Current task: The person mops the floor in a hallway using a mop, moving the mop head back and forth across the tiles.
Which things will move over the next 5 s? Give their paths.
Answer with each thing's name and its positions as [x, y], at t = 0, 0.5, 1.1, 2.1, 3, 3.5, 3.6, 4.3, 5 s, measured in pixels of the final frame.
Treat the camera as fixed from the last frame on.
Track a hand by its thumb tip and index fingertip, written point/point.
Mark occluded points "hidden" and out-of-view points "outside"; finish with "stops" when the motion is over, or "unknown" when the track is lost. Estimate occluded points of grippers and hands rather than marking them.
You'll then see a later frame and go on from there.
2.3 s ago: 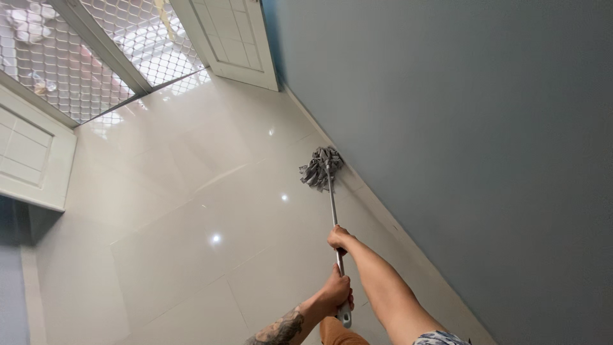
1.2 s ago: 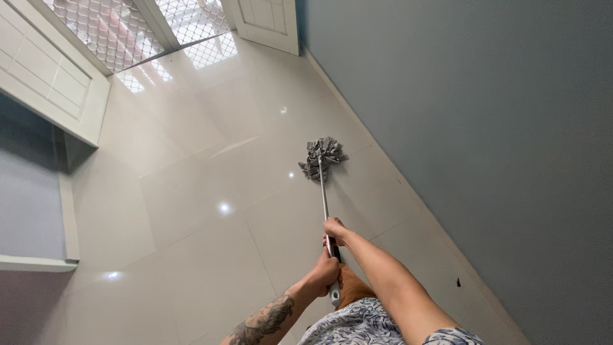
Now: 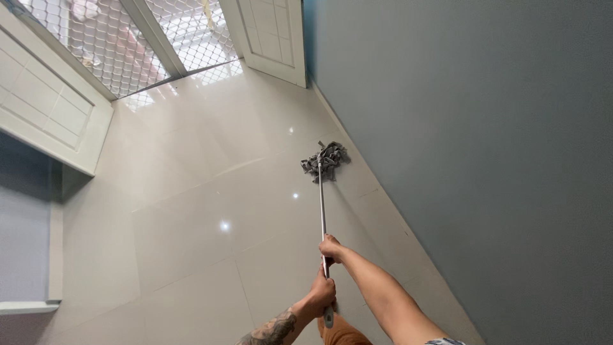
gray string mop with metal handle: [322, 211] [315, 278] [320, 243] [303, 200] [281, 259] [283, 209] [284, 204] [279, 206] [249, 281]
left hand: [331, 279]/[324, 259] outside [340, 316]/[336, 303] [307, 266]/[301, 250] [278, 329]/[283, 333] [277, 255]/[285, 277] [279, 250]/[286, 270] [269, 261]/[275, 285] outside
right hand: [322, 244]/[323, 242] [314, 315]/[313, 321] [325, 271]/[324, 274] [304, 231]/[306, 226] [279, 292]/[277, 296] [284, 238]/[287, 231] [285, 234]/[288, 227] [275, 239]/[279, 234] [243, 308]/[250, 299]

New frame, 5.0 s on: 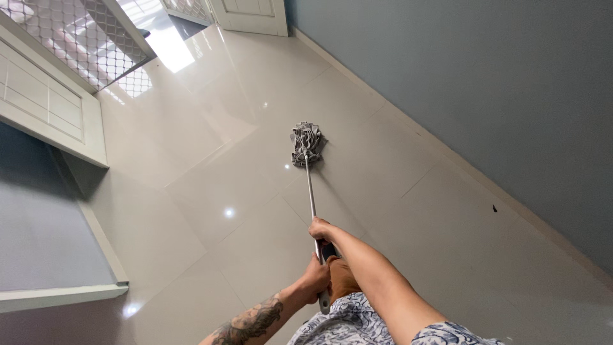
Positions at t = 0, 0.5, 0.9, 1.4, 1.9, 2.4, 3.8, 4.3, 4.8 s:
gray string mop with metal handle: [311, 198] [314, 160] [315, 116] [310, 166] [308, 236] [305, 189] [280, 230] [281, 213] [286, 153]
left hand: [324, 259]/[325, 257] [329, 209]/[331, 216] [329, 151]/[322, 140] [326, 225]/[320, 209] [325, 318]/[325, 299] [322, 242]/[321, 233] [277, 306]/[281, 299] [287, 275]/[292, 269] [299, 193]/[302, 191]
right hand: [310, 226]/[312, 221] [314, 186]/[316, 183] [318, 138]/[320, 136] [319, 196]/[319, 190] [315, 266]/[314, 260] [311, 215]/[311, 212] [278, 269]/[289, 245] [284, 246]/[290, 233] [292, 181]/[295, 170]

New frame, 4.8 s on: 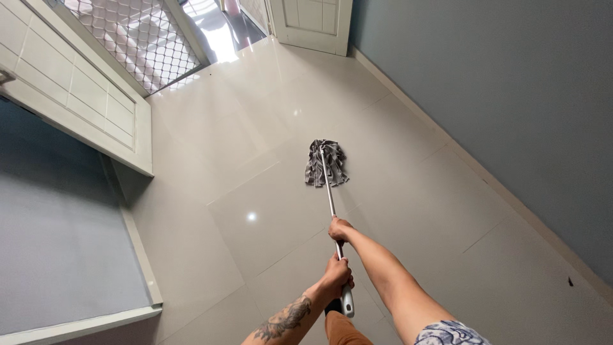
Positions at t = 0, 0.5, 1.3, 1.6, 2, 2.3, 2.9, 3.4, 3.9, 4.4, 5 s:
gray string mop with metal handle: [330, 199] [317, 201] [286, 336] [292, 315] [307, 232] [315, 206] [281, 318] outside [279, 273] [291, 218] [244, 334]
left hand: [345, 257]/[348, 253] [328, 270]/[331, 263] outside outside [317, 300]/[320, 295] [327, 257]/[329, 255] outside outside outside/[286, 342] [298, 260]/[301, 260] outside
right hand: [332, 230]/[335, 214] [316, 247]/[318, 238] outside outside/[300, 319] [310, 259]/[313, 257] [317, 234]/[318, 239] outside outside [282, 313]/[286, 298] [292, 246]/[293, 241] outside

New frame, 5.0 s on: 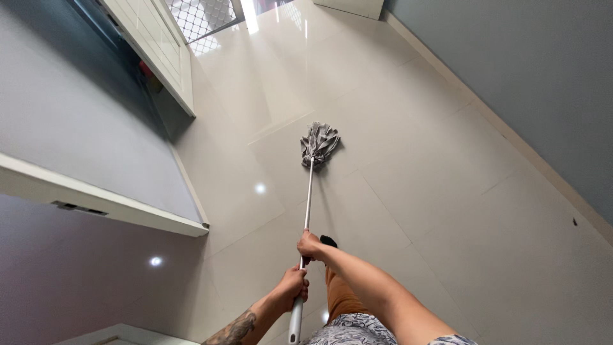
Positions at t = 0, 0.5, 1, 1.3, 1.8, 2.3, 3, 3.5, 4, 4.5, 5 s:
gray string mop with metal handle: [308, 208] [293, 234] [308, 167] [311, 143] [288, 185] [273, 241] [286, 178] [284, 197] [274, 298] [269, 273] [251, 198]
left hand: [304, 273]/[308, 269] [288, 296]/[292, 290] [318, 208]/[320, 205] [322, 176]/[325, 178] [291, 239]/[297, 237] [272, 309]/[277, 301] [304, 217]/[309, 217] [303, 241]/[308, 241] outside [299, 331]/[301, 325] [282, 232]/[286, 227]
right hand: [300, 245]/[306, 239] [285, 267]/[293, 261] [310, 192]/[312, 184] [313, 165]/[312, 169] [285, 216]/[291, 215] [266, 268]/[268, 284] [292, 200]/[292, 200] [305, 235]/[302, 232] [279, 341]/outside [282, 309]/[289, 310] [267, 218]/[270, 217]

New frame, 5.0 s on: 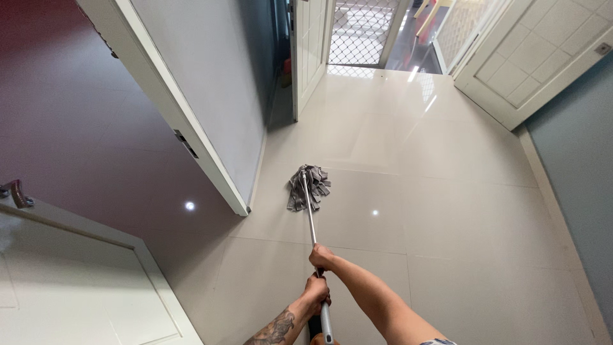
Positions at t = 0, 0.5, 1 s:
gray string mop with metal handle: [311, 224] [301, 249] [272, 323]
left hand: [322, 278]/[328, 275] [306, 314]/[311, 311] outside
right hand: [313, 252]/[315, 251] [298, 278]/[302, 273] outside

